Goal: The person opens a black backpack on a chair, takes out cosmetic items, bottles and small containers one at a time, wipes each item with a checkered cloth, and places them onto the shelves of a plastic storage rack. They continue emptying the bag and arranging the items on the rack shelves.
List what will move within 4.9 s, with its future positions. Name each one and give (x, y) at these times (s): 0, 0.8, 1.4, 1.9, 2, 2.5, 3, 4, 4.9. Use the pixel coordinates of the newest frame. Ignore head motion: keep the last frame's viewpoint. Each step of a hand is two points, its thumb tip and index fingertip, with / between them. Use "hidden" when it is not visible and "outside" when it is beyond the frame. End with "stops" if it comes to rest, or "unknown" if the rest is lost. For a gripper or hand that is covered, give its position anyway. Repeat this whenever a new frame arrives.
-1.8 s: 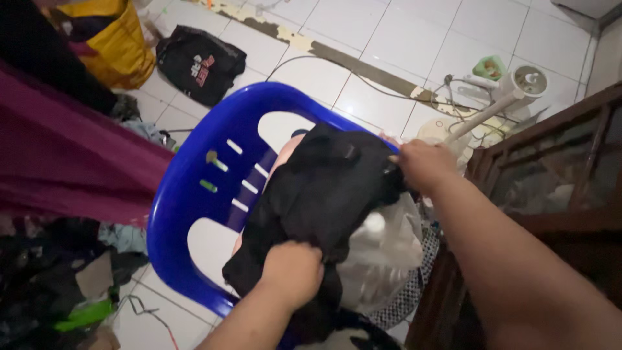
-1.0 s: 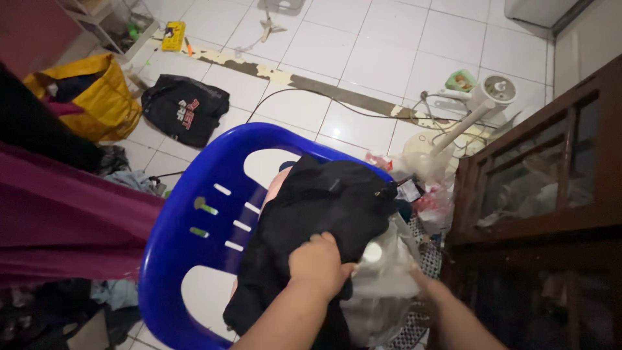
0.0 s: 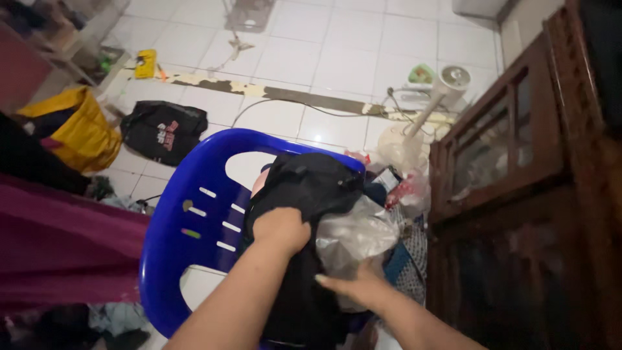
black backpack: (301, 228) (310, 255) (300, 252) outside outside outside hidden hidden hidden
translucent white plastic bag: (355, 243) (369, 276) (371, 272) outside outside hidden hidden hidden hidden
left hand: (305, 226)/(294, 225) (352, 218)/(351, 205) (332, 147)/(326, 148) (476, 193)/(450, 193) (557, 276)/(513, 262) outside unknown
right hand: (320, 277)/(359, 249) (334, 348)/(335, 339) outside outside outside unknown

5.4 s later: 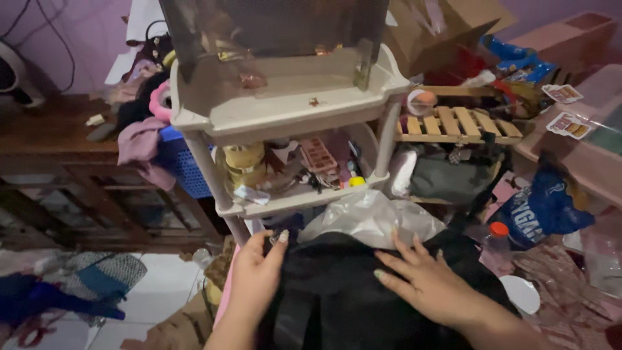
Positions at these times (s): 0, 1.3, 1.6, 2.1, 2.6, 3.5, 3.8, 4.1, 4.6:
black backpack: (355, 297) (374, 294) (375, 292) (410, 293) (391, 288) (378, 301) stops
red and white checkered cloth: (554, 287) (554, 287) (554, 287) (562, 269) (560, 269) (551, 178) (545, 122) (392, 197) (359, 242)
left hand: (286, 235)/(284, 234) (268, 286)/(262, 279) (342, 260)/(346, 209) (369, 264)/(369, 210) (373, 252)/(351, 207) (332, 206)/(318, 183) (325, 208)/(320, 192) (374, 217)/(371, 183) (364, 284)/(359, 250)
right hand: (385, 281)/(378, 252) (469, 261)/(471, 249) (403, 285)/(404, 250) (582, 266)/(583, 252) (555, 242)/(559, 227) (550, 174)/(559, 146) (501, 173)/(511, 140) (410, 198)/(410, 163) (388, 238)/(377, 219)

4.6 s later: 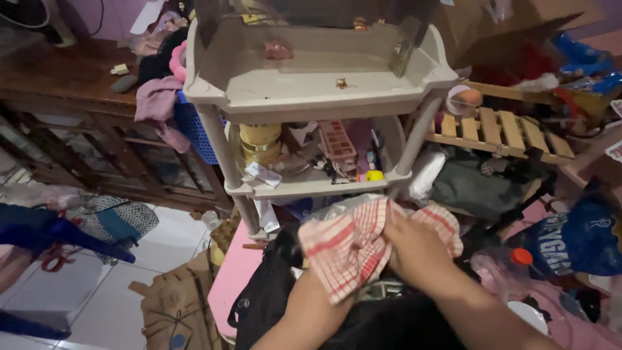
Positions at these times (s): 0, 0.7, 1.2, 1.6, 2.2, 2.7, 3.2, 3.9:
black backpack: (364, 311) (351, 296) (346, 294) (349, 294) (389, 267) stops
red and white checkered cloth: (360, 243) (403, 212) (383, 202) (381, 199) (444, 241) (302, 174) (438, 199) (410, 229)
white pill bottle: hidden hidden (391, 269) (391, 269) (347, 243) (359, 193) (375, 39) (398, 49)
left hand: (356, 291)/(356, 255) (338, 269)/(321, 267) (332, 261)/(326, 264) (317, 269)/(306, 266) (349, 250)/(342, 219) (367, 200)/(354, 160) (382, 50)/(363, 21) (395, 265)/(389, 254)
right hand: (391, 244)/(382, 223) (404, 262)/(421, 243) (407, 236)/(410, 222) (403, 238)/(414, 229) (493, 234)/(485, 213) (374, 186)/(361, 168) (490, 160)/(480, 141) (398, 248)/(410, 225)

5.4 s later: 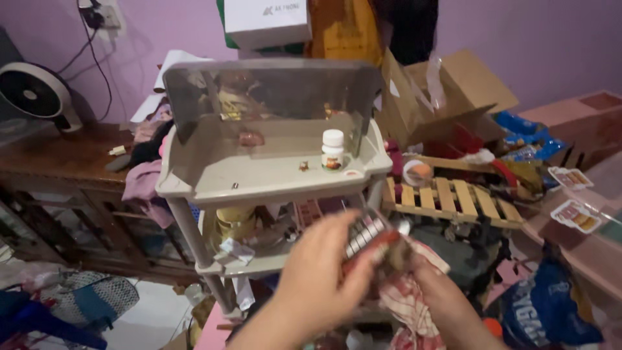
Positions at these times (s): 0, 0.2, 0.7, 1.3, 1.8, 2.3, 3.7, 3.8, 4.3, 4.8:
red and white checkered cloth: (413, 292) (418, 261) (433, 235) (382, 326) (371, 318) (349, 303) (376, 313) (372, 309) (380, 324) (375, 331)
dark brown cosmetic box: (367, 241) (307, 126) (342, 147) (331, 146) stops
small white cosmetic bottle: hidden hidden hidden hidden (349, 342) hidden hidden hidden (352, 301) (337, 245)
left hand: (372, 255)/(356, 213) (318, 134)/(289, 113) (335, 135)/(328, 133) (363, 320)/(346, 314) outside/(324, 336) (342, 307)/(349, 289) (360, 343)/(357, 324) outside/(359, 338) (351, 302)/(346, 294) (335, 248)/(332, 238)
right hand: (413, 247)/(380, 251) (445, 236)/(423, 232) (454, 207)/(440, 201) (383, 341)/(372, 312) (376, 336)/(367, 298) (349, 324)/(350, 281) (367, 316)/(366, 307) (365, 313)/(362, 296) (356, 295)/(348, 289) (369, 238)/(354, 234)

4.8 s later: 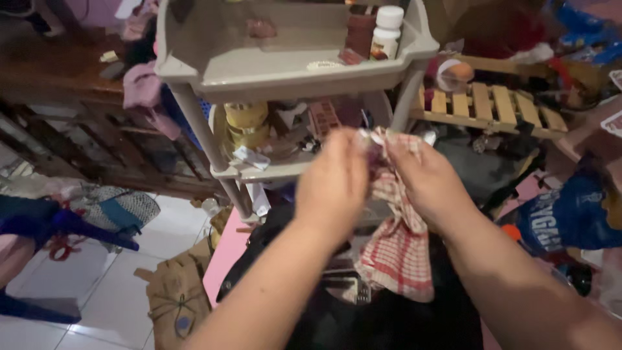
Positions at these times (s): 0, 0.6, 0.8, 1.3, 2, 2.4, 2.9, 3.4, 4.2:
red and white checkered cloth: (397, 228) (398, 41) (407, 45) (357, 243) (418, 233) (445, 74) (396, 35) (385, 217) (394, 232)
small white cosmetic bottle: (363, 142) (373, 40) (377, 47) (388, 64) stops
dark bottle with silver cap: hidden (326, 250) (326, 250) (331, 252) (385, 223) (341, 45) (358, 38) (355, 57) (355, 57)
left hand: (362, 143)/(357, 136) (364, 49)/(356, 44) (370, 51)/(367, 20) (311, 263)/(310, 238) (370, 211)/(372, 188) (332, 22)/(317, 10) (352, 31)/(338, 26) (341, 268)/(334, 235) (347, 274)/(347, 263)
right hand: (399, 136)/(380, 135) (384, 63)/(387, 33) (392, 77)/(395, 38) (350, 259)/(346, 244) (385, 218)/(371, 197) (414, 25)/outside (392, 69)/(392, 12) (372, 220)/(365, 193) (379, 226)/(378, 197)

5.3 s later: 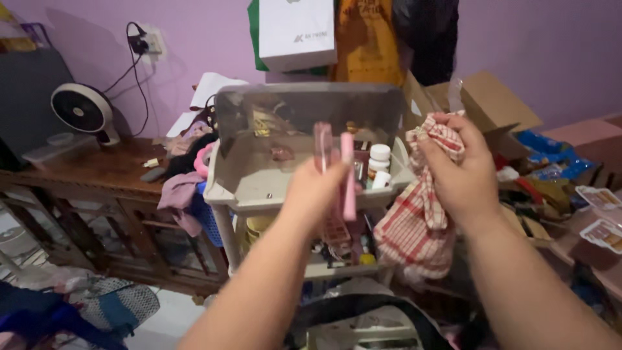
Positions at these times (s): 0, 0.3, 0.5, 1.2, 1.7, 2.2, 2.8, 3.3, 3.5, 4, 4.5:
red and white checkered cloth: (423, 204) (430, 206) (445, 213) (451, 274) (440, 330) (395, 326) (447, 347) outside outside outside (406, 333)
bunch of pink lip gloss tubes: (335, 170) (328, 127) (346, 162) (331, 170) stops
bunch of slim makeup pens: hidden hidden hidden (376, 347) outside outside outside outside outside (403, 339) (393, 273)
left hand: (344, 165)/(347, 169) (339, 127)/(334, 140) (354, 130)/(366, 145) (387, 307)/(375, 303) outside (355, 340)/(356, 328) outside outside outside/(388, 347) outside/(373, 346) (385, 317)/(382, 323)
right hand: (422, 141)/(430, 120) (416, 150)/(445, 124) (436, 158)/(453, 138) (435, 234)/(437, 209) (403, 301)/(400, 272) outside/(385, 298) (425, 349)/(411, 297) (421, 339)/(419, 298) (420, 335)/(423, 300) (425, 333)/(429, 307) (389, 298)/(407, 269)

